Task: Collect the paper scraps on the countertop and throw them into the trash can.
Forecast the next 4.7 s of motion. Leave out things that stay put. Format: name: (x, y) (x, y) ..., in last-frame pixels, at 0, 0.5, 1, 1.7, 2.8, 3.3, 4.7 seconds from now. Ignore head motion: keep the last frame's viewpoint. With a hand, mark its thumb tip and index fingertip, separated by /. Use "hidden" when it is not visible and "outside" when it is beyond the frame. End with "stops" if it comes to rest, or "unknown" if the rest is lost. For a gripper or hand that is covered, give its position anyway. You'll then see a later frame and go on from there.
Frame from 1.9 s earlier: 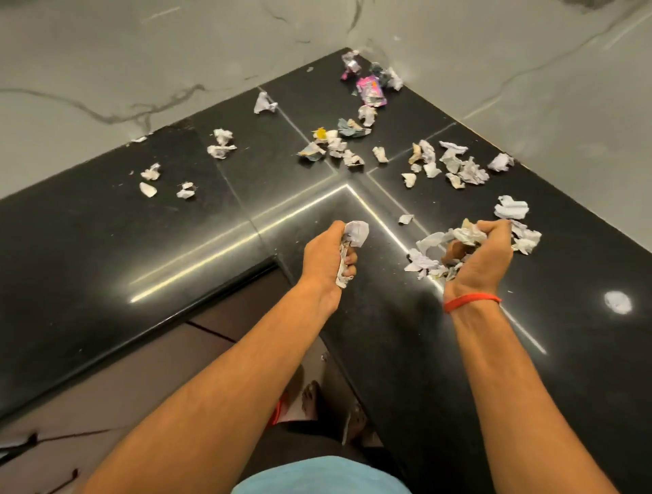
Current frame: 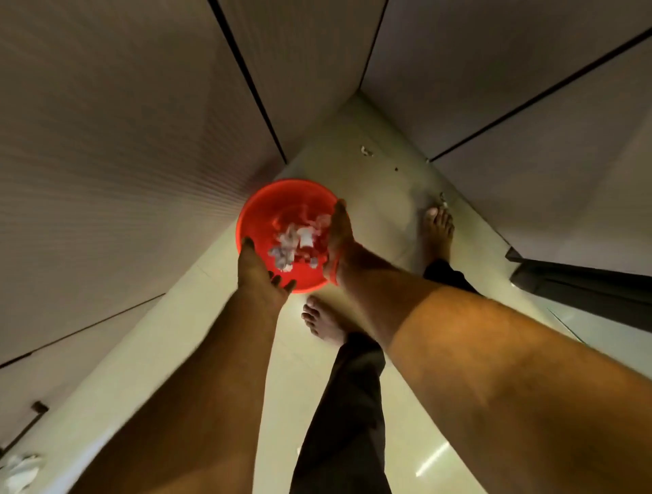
left hand: (253, 236)/(273, 246) (261, 225)/(285, 228) unknown

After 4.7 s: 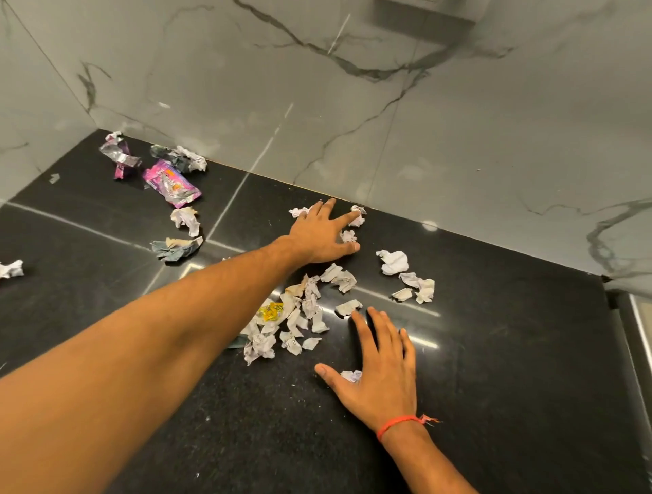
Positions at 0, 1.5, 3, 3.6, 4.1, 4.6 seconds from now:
bunch of white and yellow paper scraps: (277, 321) (277, 321) (297, 415) (276, 399) (317, 365) outside
bunch of white paper scraps: (341, 232) hidden (337, 341) (343, 342) (382, 328) (400, 354)
left hand: (356, 245)/(356, 210) (429, 300)/(435, 287) (320, 407)/(319, 348) (288, 336)/(275, 369) (290, 312)/(286, 345) (271, 361)/(314, 389)
right hand: (320, 364)/(354, 309) (321, 360)/(356, 313) (310, 396)/(321, 327) (334, 346)/(343, 352) (368, 318)/(375, 344) (396, 342)/(417, 375)

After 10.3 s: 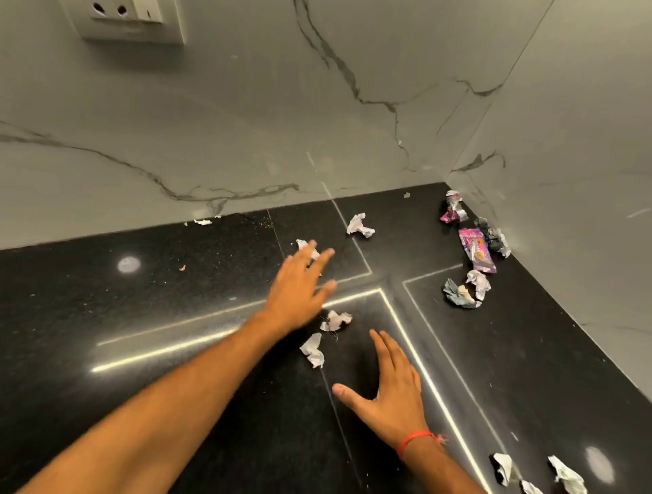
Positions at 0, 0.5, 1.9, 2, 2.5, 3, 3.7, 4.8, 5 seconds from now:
pink snack wrapper: (477, 250) (477, 250) (477, 250) (477, 250) (480, 254) (440, 323) (453, 338) stops
crumpled pink and silver wrapper: (453, 208) (453, 208) (453, 208) (453, 208) (467, 215) (465, 265) (443, 297) (443, 297) (390, 332)
crumpled gray and white paper: (494, 238) (494, 238) (494, 238) (494, 238) (494, 238) (494, 238) (477, 279) (417, 312) (417, 312)
crumpled blue-gray paper: (461, 293) (461, 293) (461, 293) (461, 293) (461, 293) (422, 339) (431, 353) stops
crumpled white paper: (360, 226) (360, 226) (360, 226) (360, 226) (360, 226) (360, 226) (360, 226) (352, 346) (379, 360)
crumpled white paper scraps: (308, 255) (365, 326) (372, 333) (372, 333) (372, 333) (372, 333) (372, 333) (340, 343) hidden
small white paper scraps: (314, 349) (338, 386) (335, 363) (335, 363) (335, 363) (335, 363) (335, 363) (335, 373) (364, 373)
torn white paper strips: (550, 476) (550, 476) (550, 476) (550, 476) (550, 476) (550, 476) (550, 476) (547, 491) (465, 423)
left hand: (333, 282)/(328, 249) (363, 349)/(369, 314) (403, 252)/(405, 235) (421, 240)/(418, 220) (479, 245)/(478, 221) (468, 288)/(477, 265) (464, 284)/(474, 277) (361, 395)/(350, 327) (398, 402)/(395, 332)
right hand: (336, 386)/(373, 326) (344, 389)/(382, 325) (374, 368)/(396, 329) (375, 368)/(396, 329) (376, 363)/(396, 329) (378, 364)/(399, 326) (381, 363)/(402, 328) (576, 488)/(607, 480) (471, 398)/(501, 380)

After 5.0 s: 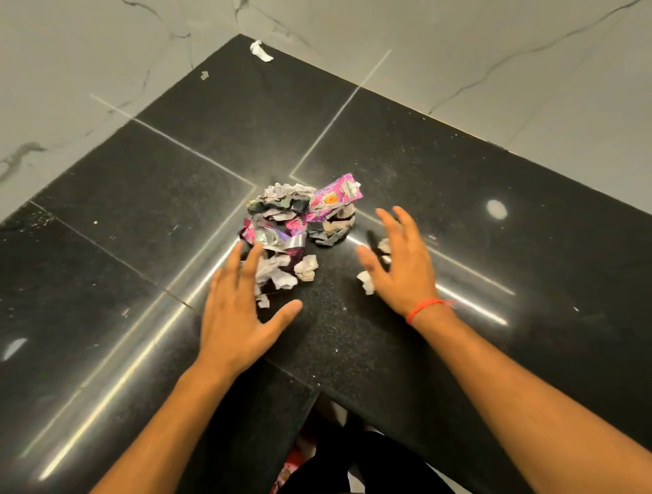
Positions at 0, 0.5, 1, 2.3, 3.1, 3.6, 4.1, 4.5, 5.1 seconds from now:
pink snack wrapper: (332, 198) (332, 198) (332, 198) (332, 198) (326, 237) (323, 252) (354, 230) (441, 214) (497, 378)
crumpled pink and silver wrapper: (275, 236) (280, 251) (280, 251) (280, 251) (289, 261) (293, 249) (267, 244) (254, 230) (285, 387)
crumpled gray and white paper: (280, 201) (280, 201) (280, 201) (294, 216) (282, 226) (298, 219) (327, 220) stops
crumpled blue-gray paper: (330, 229) (330, 229) (330, 229) (330, 229) (334, 255) hidden hidden hidden hidden
small white paper scraps: (262, 295) (250, 310) (250, 310) (250, 310) hidden hidden hidden hidden hidden
torn white paper strips: (377, 265) (374, 265) (374, 265) (374, 265) (360, 277) hidden hidden hidden hidden
left hand: (298, 301)/(259, 239) (229, 193)/(215, 169) (242, 72)/(230, 63) (285, 192)/(288, 168) (313, 298)/(279, 224) (297, 278)/(289, 261) (256, 247)/(269, 277) (258, 268)/(273, 293) outside
right hand: (360, 247)/(379, 211) (356, 156)/(367, 142) (344, 161)/(358, 150) (342, 172)/(338, 168) (322, 281)/(302, 209) (321, 271)/(334, 259) (364, 208)/(385, 253) (477, 182)/(476, 236) (530, 371)/(574, 437)

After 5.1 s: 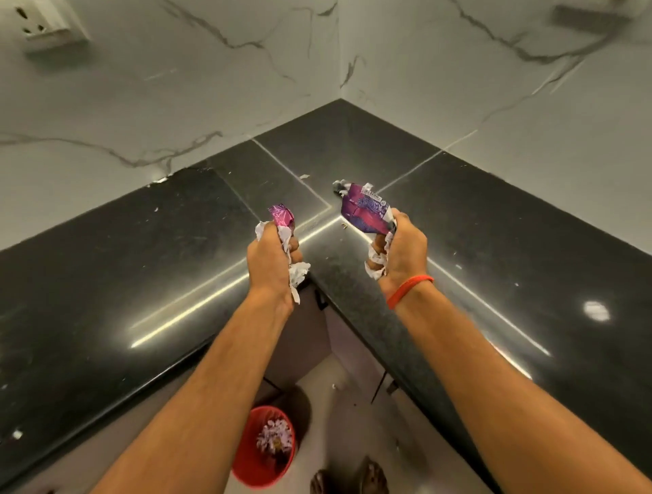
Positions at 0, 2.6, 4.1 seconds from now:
left hand: (279, 228)/(280, 240) (248, 329)/(228, 302) (339, 231)/(319, 190)
right hand: (387, 215)/(389, 233) (307, 326)/(305, 314) (359, 236)/(395, 208)

